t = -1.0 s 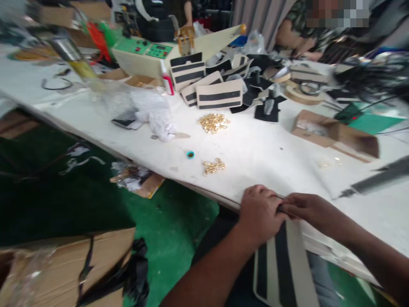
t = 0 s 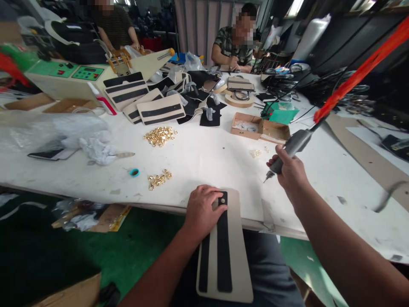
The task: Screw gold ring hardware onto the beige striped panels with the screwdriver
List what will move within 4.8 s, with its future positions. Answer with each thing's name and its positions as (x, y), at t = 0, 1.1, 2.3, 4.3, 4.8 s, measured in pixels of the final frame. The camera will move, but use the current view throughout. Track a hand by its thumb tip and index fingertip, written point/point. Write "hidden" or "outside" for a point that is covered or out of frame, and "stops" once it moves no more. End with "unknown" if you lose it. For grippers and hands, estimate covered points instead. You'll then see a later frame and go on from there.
gray electric screwdriver: (289, 151) (254, 165) (253, 165) hidden hidden
right hand: (278, 146)/(279, 153) (227, 172)/(231, 184) (224, 175)/(231, 186) unknown

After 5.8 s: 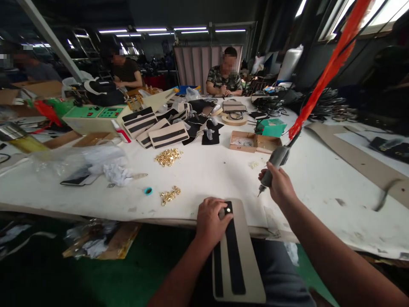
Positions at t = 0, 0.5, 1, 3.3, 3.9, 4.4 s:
beige panel with black stripes and black reverse: (235, 252) (235, 252) (236, 256) hidden hidden (244, 221)
right hand: (266, 163)/(266, 168) (263, 197)/(265, 190) (233, 206)/(229, 197) unknown

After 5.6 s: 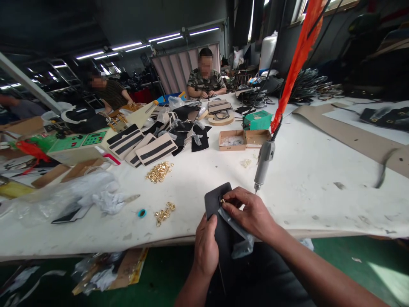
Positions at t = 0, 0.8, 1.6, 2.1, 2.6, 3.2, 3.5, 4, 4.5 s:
beige panel with black stripes and black reverse: (228, 235) (218, 242) (208, 301) (201, 291) (224, 262) (220, 214) (236, 214) (232, 228) (230, 236)
gold ring hardware: hidden hidden (171, 210) (192, 200) (203, 204) (228, 212) (228, 197) (229, 197) (225, 200)
left hand: (214, 213)/(220, 206) (214, 252)/(217, 239) outside/(173, 306) (176, 285)/(182, 276) (195, 249)/(200, 235) (210, 201)/(209, 196) (215, 194)/(213, 190) (222, 206)/(223, 203) (227, 207)/(225, 204)
right hand: (225, 205)/(223, 202) (214, 208)/(216, 200) (173, 211)/(173, 210) (191, 204)/(192, 203) (213, 200)/(214, 200) (229, 213)/(229, 217) (230, 196)/(229, 199) (231, 198)/(230, 199) (224, 202)/(226, 202)

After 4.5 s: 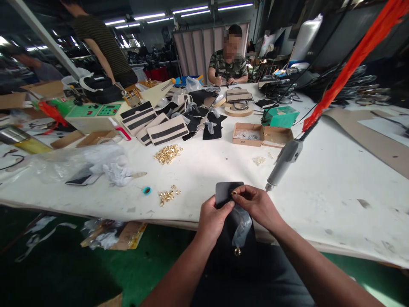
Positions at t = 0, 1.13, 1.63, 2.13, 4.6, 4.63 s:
beige panel with black stripes and black reverse: (234, 230) (233, 232) (229, 233) (233, 254) (229, 223) (230, 225)
left hand: (235, 201)/(232, 197) (229, 200)/(228, 197) (231, 209)/(230, 199) (231, 252)/(229, 219) unknown
right hand: (233, 196)/(234, 196) (233, 198)/(234, 200) (236, 198)/(235, 200) (233, 248)/(223, 217) (237, 224)/(241, 224) (237, 221)/(241, 223)

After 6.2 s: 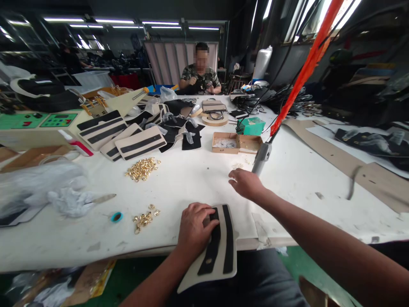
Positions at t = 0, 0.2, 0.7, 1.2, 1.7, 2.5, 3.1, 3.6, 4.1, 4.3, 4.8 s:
beige panel with black stripes and black reverse: (213, 247) (214, 250) (216, 250) (216, 245) (216, 248) (219, 234) (215, 245) (220, 247) (222, 251) (222, 252) (225, 246)
right hand: (231, 182)/(230, 179) (241, 175)/(240, 173) (242, 169)/(244, 170) (240, 171)/(243, 169) (242, 176)/(245, 175) (237, 177)/(238, 177) (236, 180)/(235, 182) (218, 219)/(219, 222) (219, 219)/(220, 220) (219, 219)/(220, 221) (218, 218)/(218, 219)

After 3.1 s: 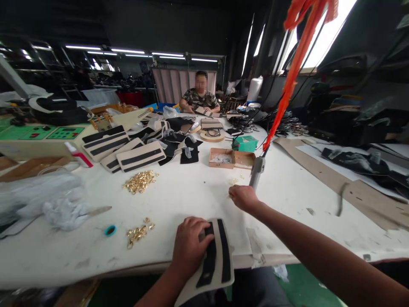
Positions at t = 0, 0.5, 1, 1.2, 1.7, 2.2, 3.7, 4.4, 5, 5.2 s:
beige panel with black stripes and black reverse: (211, 260) (216, 262) (218, 267) (218, 268) (221, 261) (215, 259) (223, 268) (221, 271) (216, 262) (215, 255)
gray electric screwdriver: (256, 174) (256, 174) (256, 174) (256, 174) (256, 174) (256, 174) (222, 196) (220, 200) (218, 196) (233, 186)
right hand: (233, 193)/(232, 195) (215, 231)/(215, 235) (216, 232)/(216, 234) (216, 232)/(217, 235) (215, 232)/(215, 232) (236, 207)/(240, 208) (206, 206)/(212, 210) (202, 217)/(209, 216) (208, 209)/(209, 209) (232, 182)/(225, 186)

